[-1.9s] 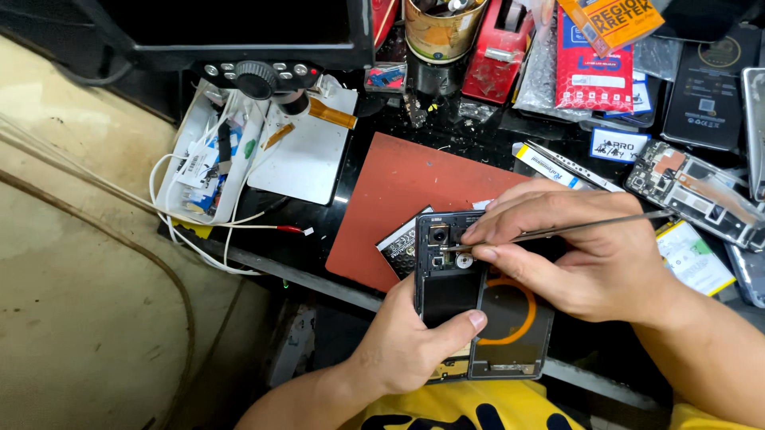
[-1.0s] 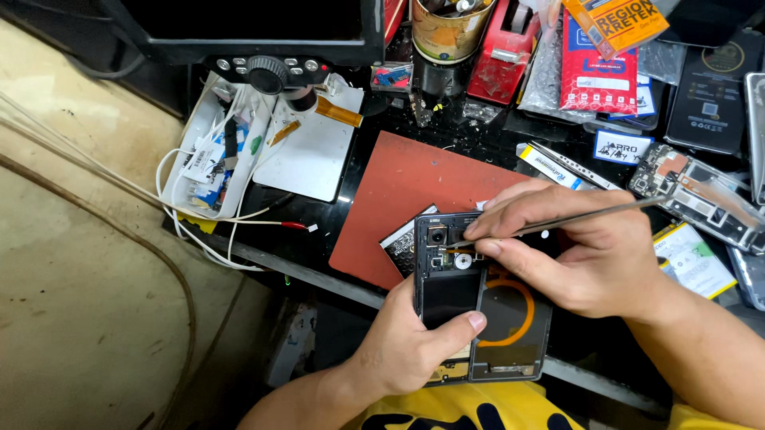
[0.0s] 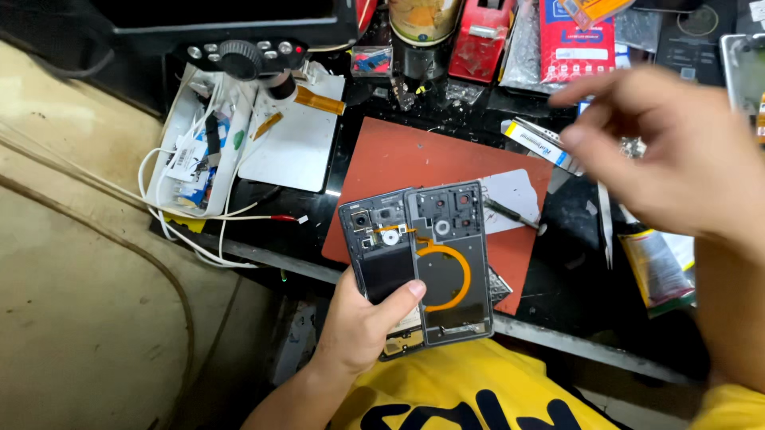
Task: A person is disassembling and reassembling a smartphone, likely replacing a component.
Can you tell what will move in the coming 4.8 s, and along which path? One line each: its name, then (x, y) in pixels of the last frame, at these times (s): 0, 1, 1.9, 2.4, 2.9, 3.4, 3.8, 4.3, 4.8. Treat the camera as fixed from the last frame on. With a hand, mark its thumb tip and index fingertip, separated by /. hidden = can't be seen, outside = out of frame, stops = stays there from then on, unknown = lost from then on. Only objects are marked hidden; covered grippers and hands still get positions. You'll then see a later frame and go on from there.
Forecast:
opened smartphone with attached back cover: (417, 268) (369, 264) (394, 251) (398, 244) (399, 244) (404, 242) stops
thin flat metal pry tool: (559, 177) (525, 176) stops
small cleaning brush: (512, 214) (498, 202) (431, 237) (372, 253) (381, 249) (386, 243) (393, 241) stops
left hand: (417, 283)/(411, 270) (373, 279)/(376, 262) (397, 265)/(397, 249) (402, 263)/(397, 238) (403, 261)/(402, 237) (407, 260)/(405, 237) stops
right hand: (576, 135)/(565, 106) (510, 214)/(498, 192) (464, 250)/(449, 243) (416, 264)/(392, 252) (413, 260)/(398, 247) (413, 255)/(402, 240) (427, 258)/(409, 250) (429, 265)/(401, 253) (427, 265)/(402, 251)

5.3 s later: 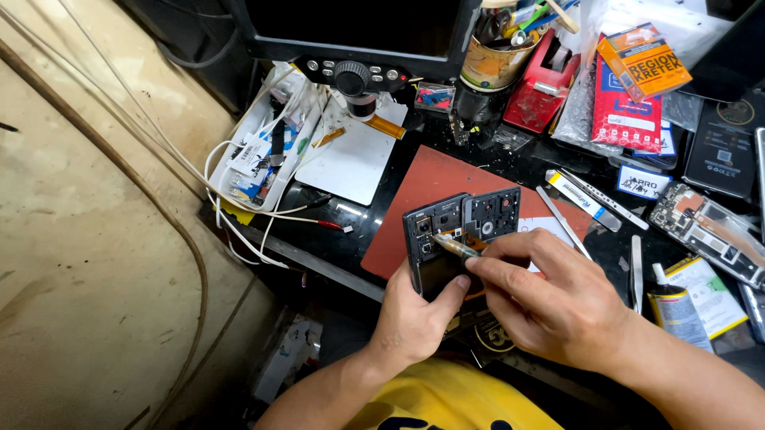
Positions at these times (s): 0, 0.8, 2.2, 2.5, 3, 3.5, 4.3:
opened smartphone with attached back cover: (461, 257) (468, 249) (393, 265) (376, 270) (361, 262) (399, 282) (482, 319)
small cleaning brush: (465, 252) hidden (550, 215) stops
left hand: (465, 276)/(460, 253) (468, 277)/(462, 257) (399, 277)/(388, 251) (385, 280)/(372, 261) (374, 277)/(337, 261) (406, 297)/(389, 260) (496, 341)/(477, 306)
right hand: (491, 276)/(473, 261) (495, 291)/(443, 246) (552, 222)/(558, 191) (713, 61)/outside (725, 27)/outside (660, 170)/(687, 136) (519, 319)/(509, 275)

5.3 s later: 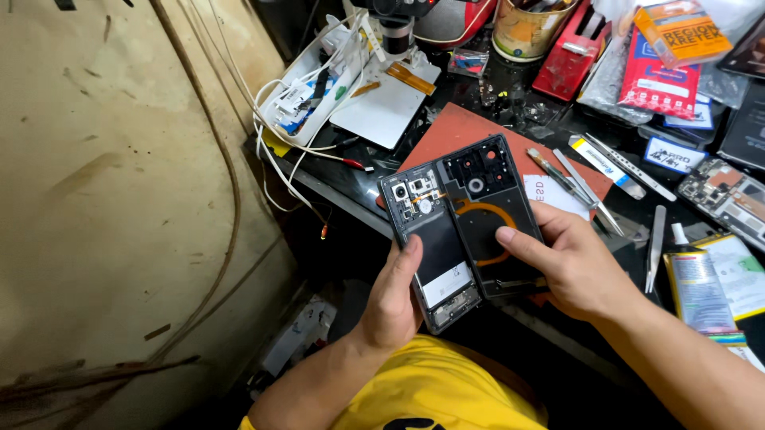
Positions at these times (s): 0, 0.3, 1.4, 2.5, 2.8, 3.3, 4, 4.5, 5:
opened smartphone with attached back cover: (461, 231) (461, 227) (453, 227) (453, 220) (452, 221) (459, 219) (436, 207) (405, 209) (387, 205)
left hand: (410, 241)/(423, 204) (389, 231)/(447, 202) (403, 230)/(468, 215) (406, 223)/(444, 206) (403, 220)/(457, 203) (391, 206)/(463, 190) (355, 203)/(417, 187) (338, 205)/(376, 176) (322, 206)/(356, 178)
right hand: (499, 233)/(490, 232) (506, 225)/(486, 213) (495, 245)/(479, 194) (501, 231)/(478, 222) (499, 230)/(489, 233) (501, 227)/(495, 224) (515, 216)/(510, 175) (658, 141)/(655, 127) (647, 173)/(647, 167)

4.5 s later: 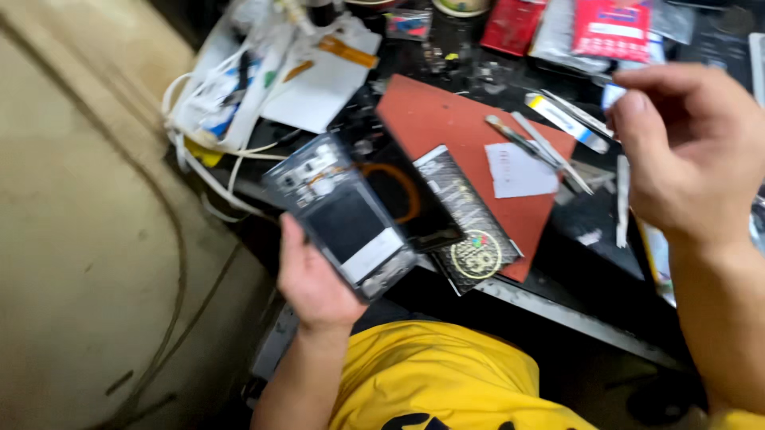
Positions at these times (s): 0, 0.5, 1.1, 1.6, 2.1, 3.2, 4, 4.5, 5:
opened smartphone with attached back cover: (365, 209) (344, 206) (340, 209) (367, 211) (411, 210) (419, 206) (436, 214) stops
silver tweezers: (622, 201) (622, 201) (622, 197) (586, 228) (521, 282) (375, 264) (401, 256) stops
left hand: (286, 219)/(324, 177) (269, 221)/(302, 182) (270, 225)/(305, 182) (283, 222)/(336, 188) (326, 217)/(398, 189) (332, 215)/(408, 184) (349, 217)/(417, 188) (343, 213)/(422, 183) (351, 211)/(420, 180)
right hand: (624, 96)/(619, 80) (606, 125)/(605, 118) (599, 191)/(648, 181) unknown

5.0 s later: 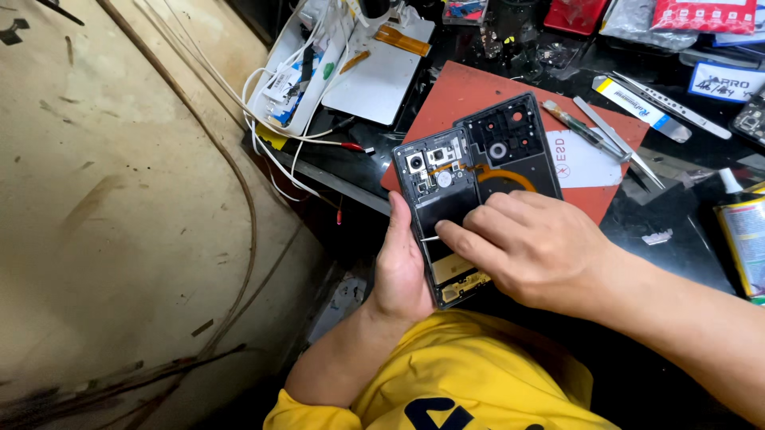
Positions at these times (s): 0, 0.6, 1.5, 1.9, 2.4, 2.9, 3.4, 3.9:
opened smartphone with attached back cover: (478, 201) (473, 201) (476, 202) (471, 201) (413, 160) (424, 158) (442, 158) (415, 161)
silver tweezers: (434, 239) (431, 237) (437, 238) (427, 237) (417, 255) (408, 272) (413, 267) hidden
left hand: (393, 191)/(464, 165) (387, 193)/(469, 173) (396, 193)/(461, 169) (388, 192)/(458, 169) (316, 173)/(375, 136) (327, 174)/(400, 136) (344, 170)/(421, 138) (316, 177)/(379, 124)
right hand: (483, 238)/(445, 229) (468, 236)/(437, 227) (459, 244)/(445, 230) (463, 247)/(434, 230) (490, 294)/(479, 274) (451, 291)/(417, 260) (452, 285)/(421, 261) (563, 168)/(544, 175)

